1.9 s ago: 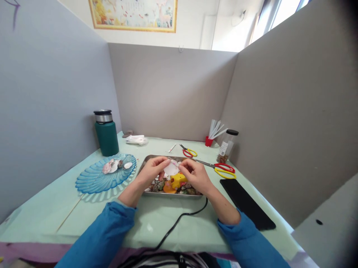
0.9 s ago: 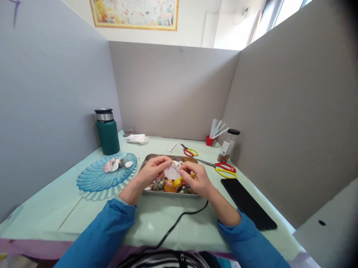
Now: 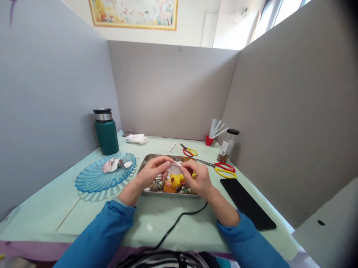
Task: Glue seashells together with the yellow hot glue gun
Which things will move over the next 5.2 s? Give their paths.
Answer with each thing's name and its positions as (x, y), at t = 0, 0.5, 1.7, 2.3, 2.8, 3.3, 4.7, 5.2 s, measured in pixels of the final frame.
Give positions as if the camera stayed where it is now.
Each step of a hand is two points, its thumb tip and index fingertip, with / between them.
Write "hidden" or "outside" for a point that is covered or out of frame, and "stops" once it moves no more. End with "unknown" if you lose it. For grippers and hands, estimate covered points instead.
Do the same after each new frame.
pink and white seashell cluster: (175, 169) (175, 169) (175, 171) (176, 172) (175, 172) (175, 171) (176, 166) (169, 162)
left hand: (170, 163)/(175, 164) (172, 163)/(174, 164) (175, 164)/(176, 168) (176, 169)/(178, 166) (173, 164)/(176, 165) (171, 165)/(174, 166) (170, 159)/(172, 160) (168, 158)/(169, 163)
right hand: (183, 170)/(181, 170) (179, 170)/(179, 163) (179, 169)/(178, 166) (180, 169)/(180, 168) (181, 170)/(180, 166) (183, 171)/(179, 166) (184, 163)/(181, 162) (183, 169)/(181, 164)

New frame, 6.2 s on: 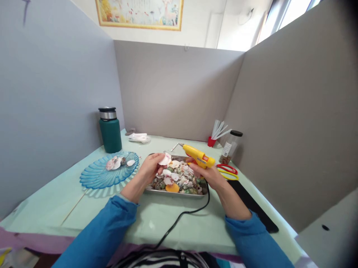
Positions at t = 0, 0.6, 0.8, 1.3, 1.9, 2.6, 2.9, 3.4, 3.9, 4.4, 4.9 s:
pink and white seashell cluster: (165, 159) (167, 161) (167, 161) (166, 162) (167, 162) (165, 162) (165, 162) (166, 159) (175, 167) stops
yellow hot glue gun: (198, 156) (191, 162) (190, 163) (190, 164) (191, 163) (189, 165) (191, 163) (184, 175) (182, 180) stops
left hand: (167, 155)/(167, 161) (169, 156)/(168, 162) (169, 156)/(168, 162) (169, 155)/(167, 160) (170, 156)/(169, 162) (168, 155)/(165, 161) (168, 155)/(164, 161) (168, 155)/(168, 158) (176, 162)/(176, 163) (174, 158)/(177, 163) (172, 159)/(176, 164)
right hand: (191, 165)/(188, 162) (185, 171)/(185, 169) (185, 172)/(184, 169) (185, 172)/(185, 170) (186, 171)/(185, 169) (185, 173)/(184, 171) (186, 171)/(186, 169) (186, 181)/(183, 171) (182, 169)/(182, 171) (184, 168)/(183, 171) (182, 169)/(181, 166)

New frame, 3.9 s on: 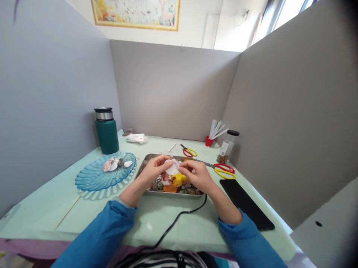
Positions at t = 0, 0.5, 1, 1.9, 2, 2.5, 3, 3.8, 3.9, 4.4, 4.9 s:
left hand: (173, 163)/(174, 163) (171, 158)/(174, 163) (169, 159)/(173, 164) (170, 160)/(172, 169) (170, 160)/(172, 169) (172, 159)/(177, 164) (174, 164)/(174, 167) (176, 168)/(175, 171) (176, 168)/(175, 170) (174, 164)/(176, 164) (174, 164)/(174, 165)
right hand: (180, 169)/(180, 171) (181, 168)/(180, 171) (180, 169)/(178, 166) (179, 172)/(178, 172) (178, 172)/(177, 172) (180, 167)/(178, 168) (179, 167)/(178, 164) (178, 167)/(179, 168) (179, 166)/(179, 168) (178, 169)/(179, 172) (180, 172)/(182, 177)

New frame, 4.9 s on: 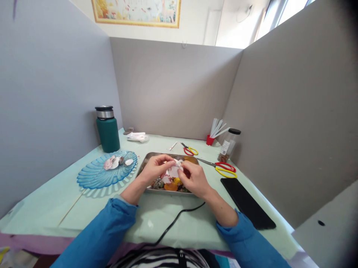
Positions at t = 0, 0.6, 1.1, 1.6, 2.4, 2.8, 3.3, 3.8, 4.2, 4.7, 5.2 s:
pink and white seashell cluster: (175, 169) (174, 172) (174, 171) (174, 171) (176, 167) (177, 163) (176, 168) (172, 176) (176, 175) (179, 167) (178, 167)
left hand: (175, 162)/(175, 163) (175, 162)/(173, 165) (175, 162)/(176, 164) (177, 165)/(177, 164) (176, 165)/(176, 162) (174, 164)/(176, 162) (175, 163)/(176, 164) (175, 166)/(174, 170) (176, 165)/(178, 163) (177, 169)/(179, 160) (176, 167)/(177, 169)
right hand: (181, 171)/(183, 175) (179, 168)/(184, 177) (181, 167)/(185, 176) (181, 167)/(185, 176) (180, 167)/(179, 170) (179, 168)/(179, 166) (180, 167)/(178, 168) (178, 170)/(181, 179) (182, 166)/(184, 178) (185, 161)/(184, 173) (183, 163)/(184, 177)

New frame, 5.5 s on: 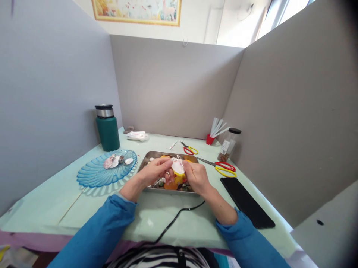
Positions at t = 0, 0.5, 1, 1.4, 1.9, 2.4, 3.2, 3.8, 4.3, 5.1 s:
pink and white seashell cluster: (177, 166) (176, 168) (176, 170) (174, 168) (172, 167) (173, 162) (178, 157) stops
left hand: (174, 161)/(176, 170) (174, 165)/(179, 167) (174, 167)/(179, 170) (176, 162)/(179, 168) (180, 170)/(178, 169) (177, 163)/(176, 162) (180, 165)/(176, 166) (177, 163)/(173, 176) (177, 163)/(172, 175) (177, 162)/(176, 165)
right hand: (184, 162)/(186, 176) (181, 163)/(181, 165) (181, 163)/(175, 164) (182, 161)/(176, 160) (181, 164)/(176, 161) (182, 162)/(181, 164) (181, 162)/(184, 169) stops

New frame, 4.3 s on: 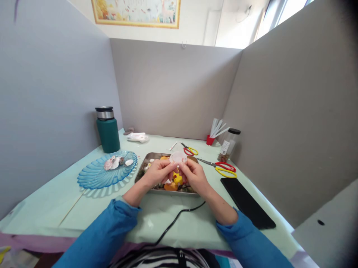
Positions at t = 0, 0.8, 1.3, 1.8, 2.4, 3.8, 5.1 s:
pink and white seashell cluster: (178, 156) (176, 157) (179, 158) (179, 161) (176, 163) (177, 167) (176, 167)
left hand: (177, 165)/(172, 177) (177, 164)/(176, 166) (177, 167)/(176, 151) (176, 163)/(176, 161) (176, 163)/(177, 163) (178, 165)/(177, 162) (176, 163)/(176, 166)
right hand: (180, 164)/(181, 172) (180, 164)/(182, 172) (183, 161)/(186, 170) (183, 164)/(182, 160) (182, 164)/(180, 165) (182, 165)/(180, 164) (183, 164)/(182, 167)

